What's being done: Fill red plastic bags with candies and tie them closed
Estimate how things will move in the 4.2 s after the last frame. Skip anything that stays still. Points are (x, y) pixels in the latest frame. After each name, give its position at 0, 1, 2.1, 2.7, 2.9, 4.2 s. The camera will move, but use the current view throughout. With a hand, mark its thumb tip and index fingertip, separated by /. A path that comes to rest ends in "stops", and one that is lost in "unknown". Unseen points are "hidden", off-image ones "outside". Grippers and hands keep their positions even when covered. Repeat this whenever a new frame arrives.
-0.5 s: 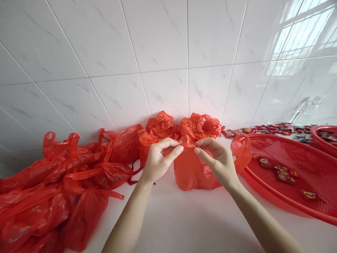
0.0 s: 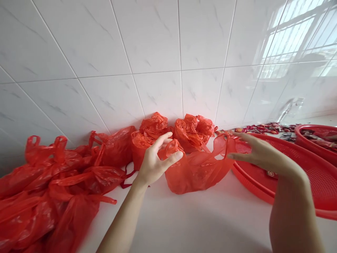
filled red plastic bag: (196, 169) (192, 170) (184, 170) (182, 179) (185, 179) (186, 181)
left hand: (180, 152)/(172, 133) (192, 136)/(193, 132) (166, 145)/(166, 137) (173, 142)/(167, 153) (179, 142)/(172, 151) (184, 156)/(183, 160)
right hand: (227, 153)/(229, 135) (197, 145)/(197, 149) (198, 137)/(199, 147) (196, 141)/(196, 148) (190, 146)/(189, 149) (188, 159)/(183, 152)

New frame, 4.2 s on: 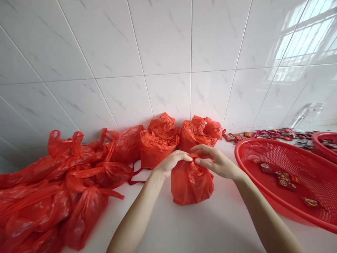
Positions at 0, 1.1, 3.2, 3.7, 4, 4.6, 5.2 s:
filled red plastic bag: (192, 182) (187, 175) hidden hidden (56, 164) stops
left hand: (192, 157)/(190, 161) (178, 155)/(179, 155) unknown
right hand: (195, 160)/(191, 153) (212, 171)/(214, 176) (201, 153)/(197, 151) (192, 201)/(191, 204) (198, 219)/(195, 221) (197, 225)/(192, 223) (198, 225)/(192, 223)

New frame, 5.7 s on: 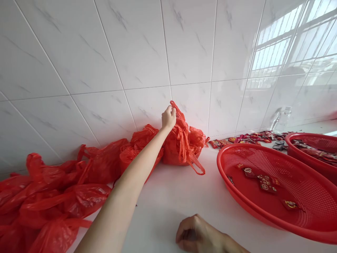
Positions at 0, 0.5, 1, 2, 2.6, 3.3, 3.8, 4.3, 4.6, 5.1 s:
red plastic bag: (180, 130) (185, 111) (195, 185) (187, 207) (178, 186) (186, 205) (182, 201) (186, 191) (185, 190) (186, 198)
left hand: (173, 108)/(176, 111) (167, 99)/(170, 101) (186, 162)/(195, 164) (189, 196)/(196, 186) (154, 167)/(157, 161) (174, 193)/(176, 205) (174, 194)/(164, 206) (158, 205)/(173, 192) (171, 194)/(175, 202) (162, 210)/(165, 220)
right hand: (182, 250)/(174, 249) (180, 231)/(179, 229) (197, 199)/(195, 177) (191, 207)/(193, 176) (205, 196)/(203, 179) (205, 200)/(197, 183) (198, 196)/(203, 201) (213, 198)/(205, 181) (205, 194)/(198, 181) (203, 206)/(200, 216)

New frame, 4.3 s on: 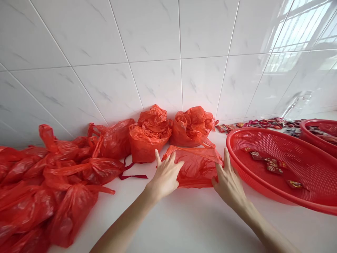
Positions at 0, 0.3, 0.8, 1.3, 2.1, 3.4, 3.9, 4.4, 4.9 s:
red plastic bag: (194, 167) (193, 167) (194, 173) (194, 173) (193, 172) (197, 174) stops
left hand: (168, 178)/(181, 168) (180, 169)/(183, 176) (172, 182)/(175, 189) (175, 182)/(174, 188) (174, 185)/(173, 184) (169, 180)/(176, 186) (183, 173)/(186, 176) (170, 178)/(179, 175) (177, 177)/(183, 179)
right hand: (219, 175)/(211, 160) (212, 171)/(205, 159) (209, 181)/(206, 189) (208, 184)/(207, 171) (206, 180)/(214, 189) (209, 184)/(208, 174) (209, 179)/(209, 177) (209, 180)/(211, 173) (206, 181)/(204, 172)

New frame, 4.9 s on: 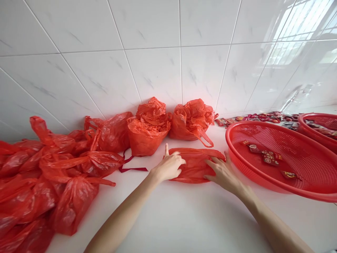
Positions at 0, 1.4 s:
left hand: (177, 169)/(182, 171) (176, 170)/(179, 165)

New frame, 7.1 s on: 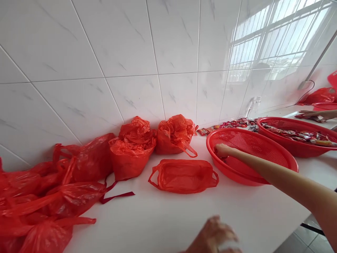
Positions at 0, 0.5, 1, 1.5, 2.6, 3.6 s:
red plastic bag: (184, 176) (184, 176) (183, 183) (180, 182) (185, 178) (183, 178)
handful of wrapped candies: (221, 155) (208, 137) (181, 175) (181, 182) stops
left hand: (231, 247)/(233, 242) (192, 202)/(188, 185) (200, 213)/(193, 192) (197, 213)/(197, 196) (178, 183)/(180, 178) (179, 179)/(180, 179)
right hand: (211, 156)/(212, 153) (205, 143)/(209, 141) (178, 174)/(180, 175) (181, 171)/(182, 173) (186, 181)/(182, 178) (180, 178)/(184, 177)

